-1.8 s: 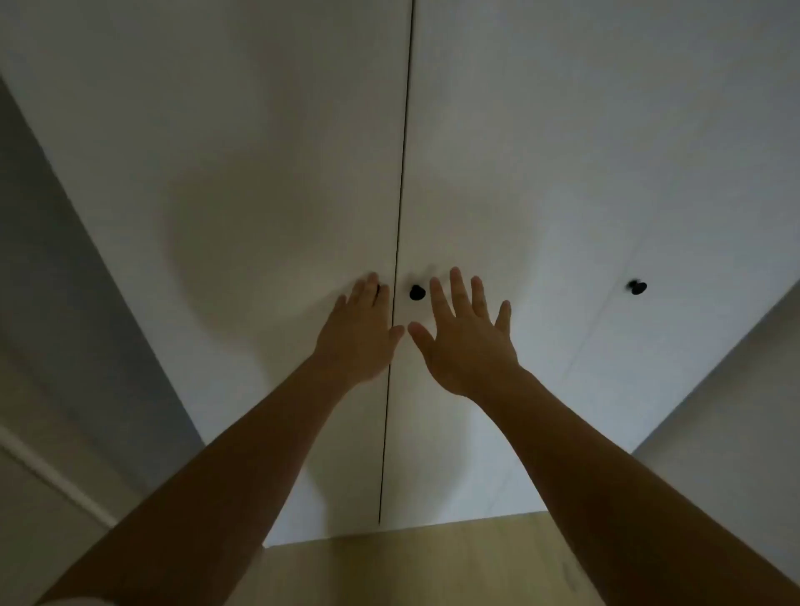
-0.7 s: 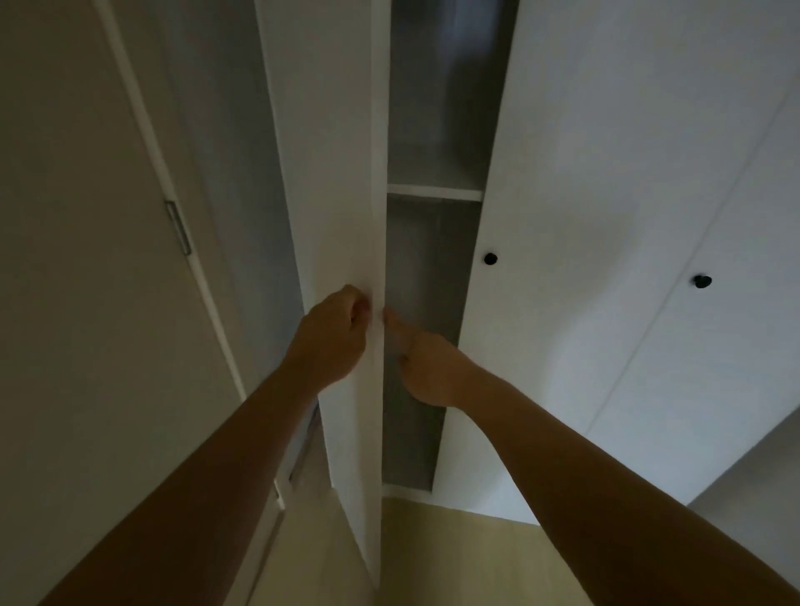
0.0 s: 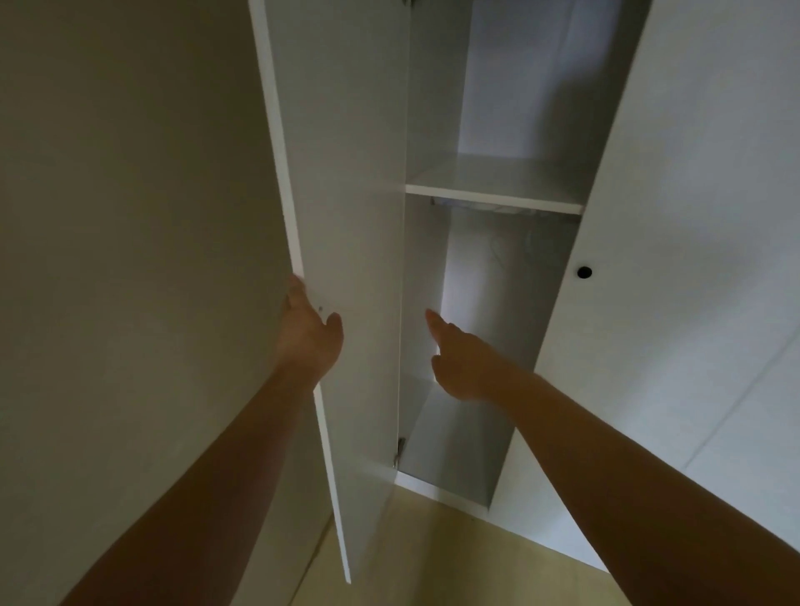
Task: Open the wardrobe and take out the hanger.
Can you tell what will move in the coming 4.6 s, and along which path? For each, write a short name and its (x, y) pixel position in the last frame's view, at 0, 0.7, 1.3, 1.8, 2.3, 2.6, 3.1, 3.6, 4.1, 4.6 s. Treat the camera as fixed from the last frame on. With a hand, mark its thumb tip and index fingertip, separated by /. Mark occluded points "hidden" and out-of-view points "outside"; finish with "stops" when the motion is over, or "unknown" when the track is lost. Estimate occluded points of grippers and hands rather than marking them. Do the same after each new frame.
white wardrobe door: (352, 262) (372, 304) stops
white wardrobe door: (681, 281) (681, 281) (682, 264) (687, 271) (759, 301) outside outside outside stops
white wire hanger: hidden hidden (521, 266) (521, 266) (521, 266) (521, 266) (521, 266) (521, 266) (521, 266) (532, 290)
left hand: (333, 313)/(290, 278) (504, 286)/(497, 260) (592, 253)/(591, 255) (609, 274)/(604, 292) (684, 323)/(704, 361) (782, 373)/outside outside outside (559, 294)/(566, 310) (546, 266)/(546, 269)
right hand: (446, 356)/(431, 307) (551, 329)/(554, 286) (603, 322)/(622, 291) (620, 341)/(644, 307) (690, 394)/(711, 356) outside outside outside (628, 339)/(631, 343) (571, 294)/(576, 300)

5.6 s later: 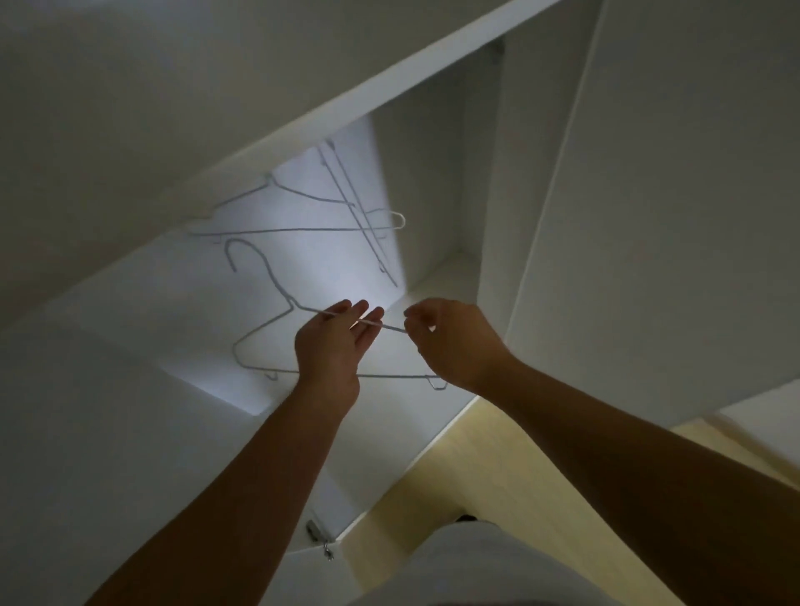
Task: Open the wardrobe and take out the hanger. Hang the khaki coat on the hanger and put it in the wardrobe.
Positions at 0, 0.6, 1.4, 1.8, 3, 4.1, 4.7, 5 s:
white wire hanger: (312, 344) (755, 548) hidden hidden outside hidden hidden hidden
left hand: (354, 314)/(356, 306) (782, 534)/(760, 537) outside unknown
right hand: (410, 317)/(402, 317) outside unknown

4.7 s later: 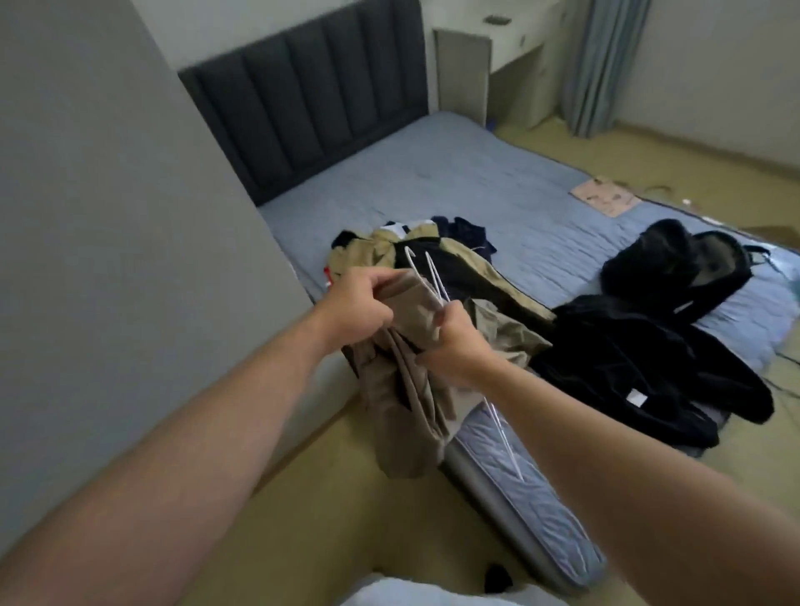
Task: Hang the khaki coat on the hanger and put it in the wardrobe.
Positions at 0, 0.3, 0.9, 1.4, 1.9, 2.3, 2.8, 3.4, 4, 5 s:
white wire hanger: (462, 350) (385, 372) (147, 345) (153, 339) (321, 361) (291, 447) (243, 413) (317, 371) (308, 436) (344, 362)
khaki coat: (419, 369) (358, 397) (270, 413) (299, 407) (317, 412) (286, 446) (287, 440) (321, 412) (286, 438) (305, 400)
left hand: (382, 324)/(419, 285) (237, 324)/(289, 276) (112, 432)/(99, 449) (176, 417)/(187, 410) (84, 393)/(98, 332) (125, 345)/(70, 285) (168, 454)/(197, 426) (189, 414)/(204, 416) (130, 399)/(143, 363) (74, 349)/(77, 362)
right hand: (415, 359)/(436, 324) (338, 348)/(343, 312) (123, 324)/(106, 314) (100, 314)/(91, 308) (257, 366)/(273, 312) (171, 420)/(183, 373) (148, 364)/(138, 342) (257, 334)/(243, 312) (204, 416)/(212, 383) (268, 361)/(283, 321)

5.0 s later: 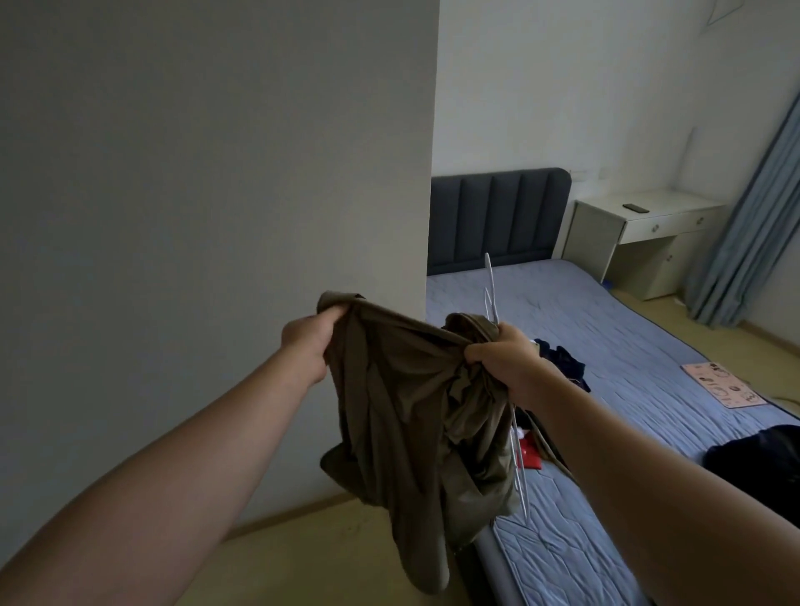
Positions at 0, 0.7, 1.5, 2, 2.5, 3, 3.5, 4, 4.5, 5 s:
white wire hanger: (506, 381) (500, 394) (464, 370) (418, 384) (404, 390) (400, 396) (392, 402) (385, 402) (397, 369) (393, 369)
khaki coat: (419, 425) (391, 456) (379, 472) (384, 474) (383, 489) (388, 487) (392, 485) (385, 488) (386, 474) (385, 463)
left hand: (355, 310)/(344, 319) (344, 287)/(349, 306) (308, 362)/(315, 363) (291, 343)/(294, 335) (296, 354)/(302, 340) (319, 365)/(336, 345) (394, 341)/(388, 379) (388, 333)/(370, 389) (362, 305)/(360, 340) (359, 304)/(361, 350)
right hand: (461, 359)/(473, 341) (459, 352)/(469, 345) (477, 367)/(456, 353) (459, 380)/(439, 381) (416, 388)/(418, 403) (435, 381)/(437, 404) (416, 383)/(395, 366) (429, 372)/(404, 348) (417, 361)/(399, 310) (423, 354)/(384, 317)

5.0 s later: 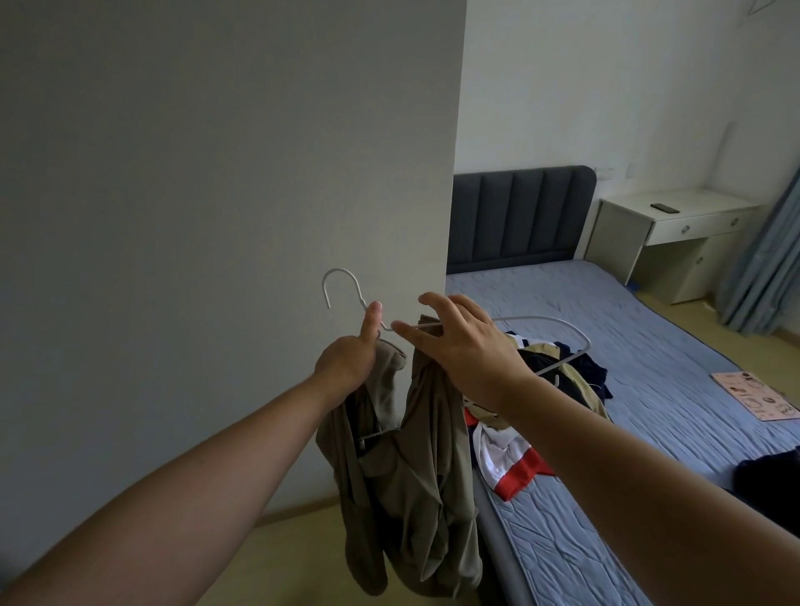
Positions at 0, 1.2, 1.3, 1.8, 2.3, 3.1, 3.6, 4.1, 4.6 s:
white wire hanger: (412, 372) (288, 301) (299, 294) (204, 314) (180, 357) (343, 338) (365, 385) (365, 365) (340, 331)
khaki coat: (402, 469) (410, 472) (408, 472) (423, 474) (410, 487) (382, 474) (385, 466) (372, 462) (361, 435)
left hand: (379, 305)/(380, 352) (270, 276)/(331, 315) (263, 276)/(327, 312) (205, 308)/(277, 301) (239, 336)/(267, 314) (297, 300)/(312, 341) (354, 326)/(349, 354) (327, 336)/(332, 335) (338, 293)/(324, 298)
right hand: (443, 358)/(404, 319) (509, 330)/(504, 340) (476, 332)/(484, 339) (514, 374)/(512, 368) (445, 402)/(484, 409) (427, 287)/(436, 322) (386, 354)/(406, 324) (413, 337)/(430, 327) (384, 322)/(410, 318)

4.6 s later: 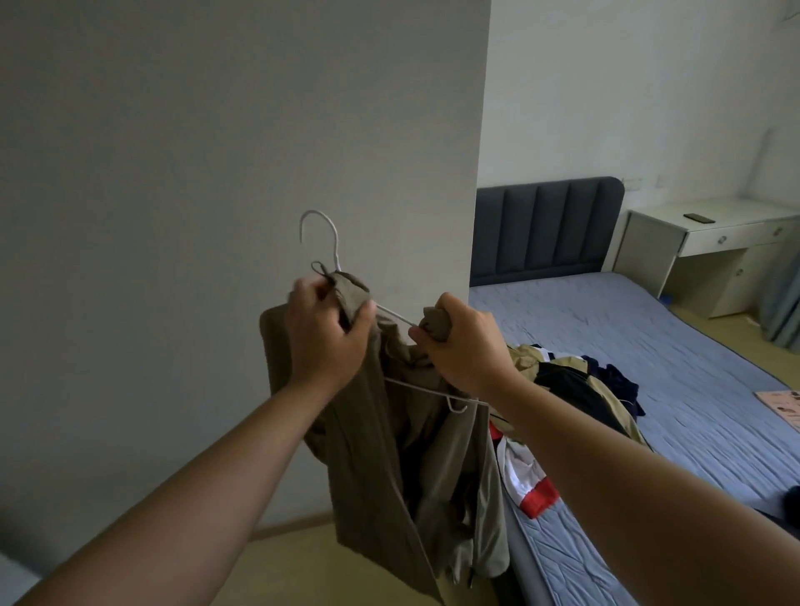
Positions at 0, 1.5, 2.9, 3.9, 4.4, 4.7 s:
white wire hanger: (369, 337) (362, 362) (388, 323) (307, 363) (174, 464) outside
khaki coat: (388, 437) (366, 454) (386, 444) (350, 446) (230, 542) outside
left hand: (367, 301)/(354, 306) (380, 308)/(356, 331) (351, 356)/(346, 311) (300, 324)/(270, 348) (166, 426)/(150, 439) outside
right hand: (410, 329)/(434, 326) (400, 286)/(407, 271) (419, 283)/(419, 297) (390, 328)/(386, 314) (183, 431)/(215, 442) outside

